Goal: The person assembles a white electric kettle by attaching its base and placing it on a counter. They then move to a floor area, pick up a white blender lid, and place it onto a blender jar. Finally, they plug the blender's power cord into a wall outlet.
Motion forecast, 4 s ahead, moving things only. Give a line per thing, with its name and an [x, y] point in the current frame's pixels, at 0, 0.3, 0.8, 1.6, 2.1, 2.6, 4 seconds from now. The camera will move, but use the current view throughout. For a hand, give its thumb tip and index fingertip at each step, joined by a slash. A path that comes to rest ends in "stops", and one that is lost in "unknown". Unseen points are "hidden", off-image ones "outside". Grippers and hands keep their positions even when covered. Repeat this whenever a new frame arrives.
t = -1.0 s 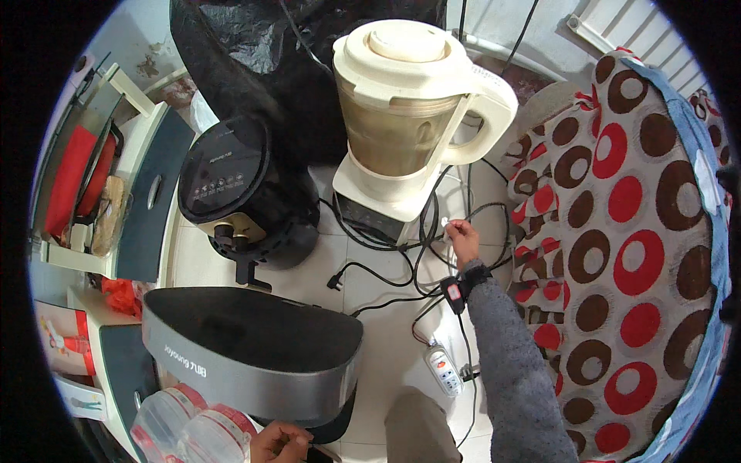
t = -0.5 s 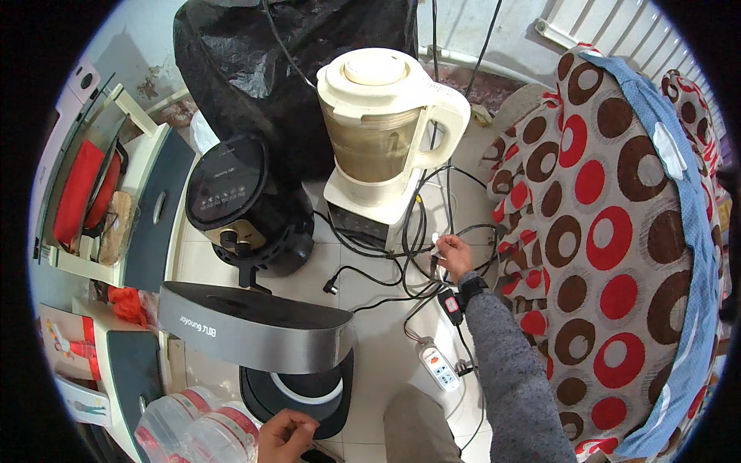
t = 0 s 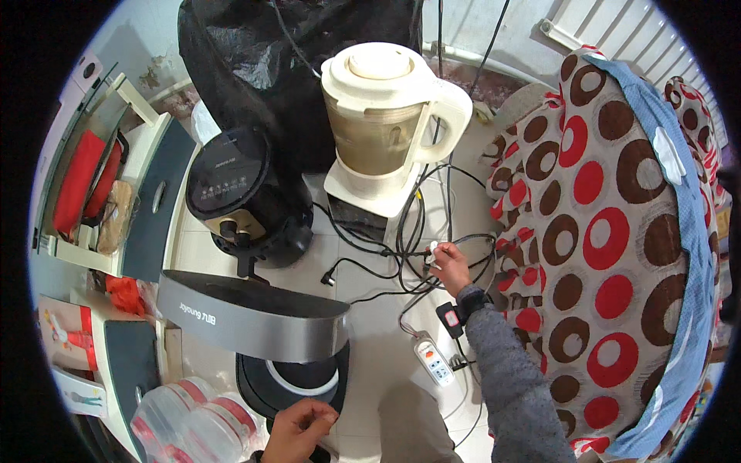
small white plug: [433, 249] [425, 271] [422, 286] [421, 298] [425, 302] [419, 312] [413, 320]
tangled black power cords: [419, 260] [412, 273] [410, 283] [407, 289] [406, 291] [410, 288] [407, 296]
left hand: [329, 417]/[332, 415] [368, 412]/[367, 410] [407, 310]/[404, 300] [402, 298]/[398, 291] [399, 295]/[397, 286] [409, 284]/[410, 281] [407, 296]/[408, 301]
right hand: [435, 251]/[434, 250] [428, 271]/[427, 269] [427, 284]/[425, 282] [425, 296]/[422, 294] [431, 301]/[429, 297] [424, 309]/[418, 303] [420, 317]/[416, 308]

